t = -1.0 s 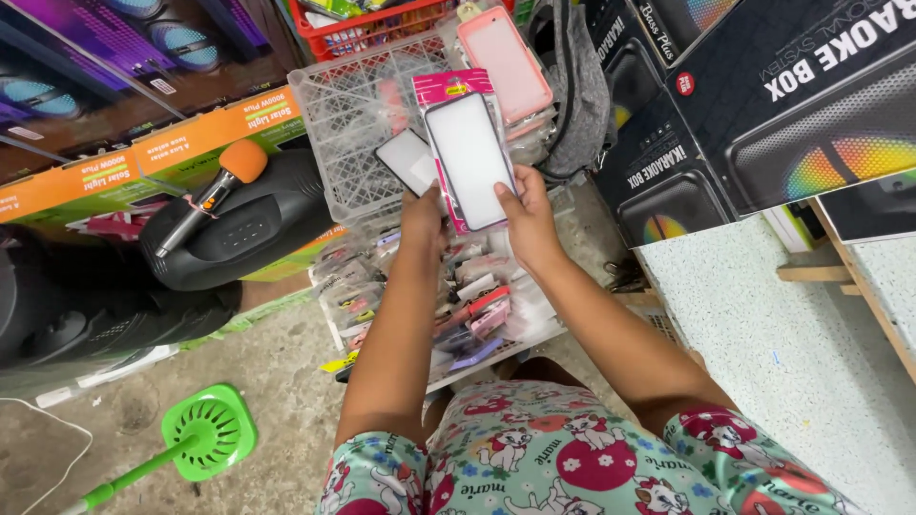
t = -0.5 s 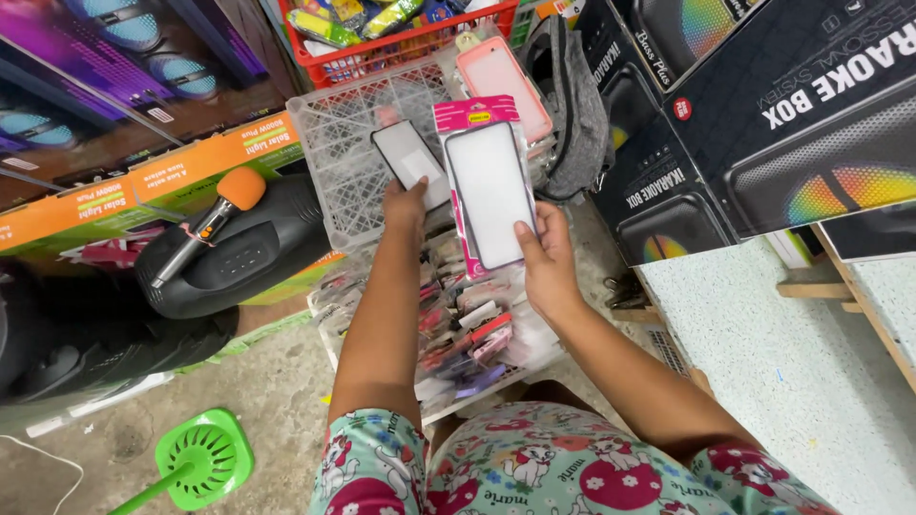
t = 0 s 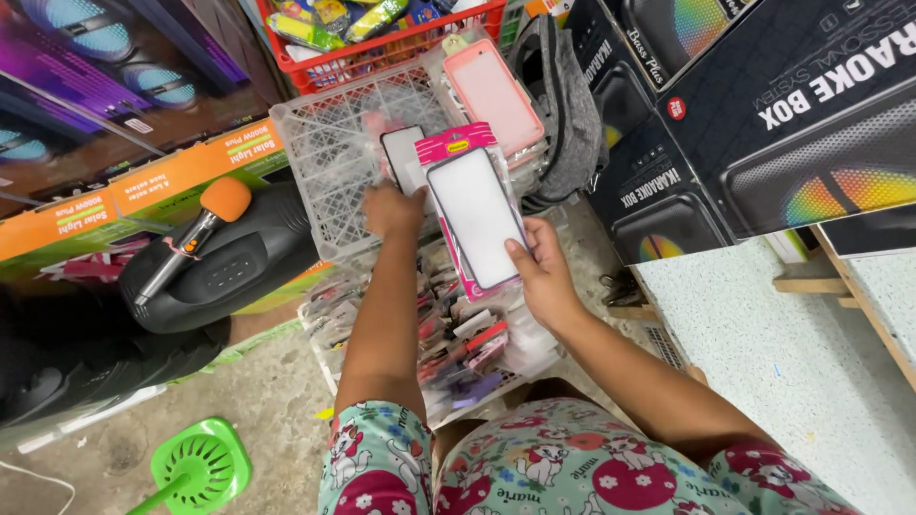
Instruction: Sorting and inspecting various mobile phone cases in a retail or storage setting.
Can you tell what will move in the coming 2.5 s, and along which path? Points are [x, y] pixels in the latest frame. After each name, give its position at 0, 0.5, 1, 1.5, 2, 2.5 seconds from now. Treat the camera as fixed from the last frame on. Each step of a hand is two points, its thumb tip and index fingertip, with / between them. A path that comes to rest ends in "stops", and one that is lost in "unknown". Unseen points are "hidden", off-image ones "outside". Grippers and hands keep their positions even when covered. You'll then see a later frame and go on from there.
phone case in pink packaging: [474, 213] [447, 215] [427, 266] [443, 302] [431, 304] [442, 316]
black-rimmed phone case with white insert: [406, 162] [429, 167] stops
left hand: [425, 190]/[393, 189] [432, 233]/[446, 218] [416, 282]/[427, 264] [429, 312]/[438, 292] [414, 312]/[426, 292] [448, 320]/[435, 298]
right hand: [509, 244]/[512, 225] [482, 242]/[485, 227] [466, 332]/[448, 296] [479, 372]/[453, 328] [471, 344]/[459, 329] [480, 318]/[475, 301]

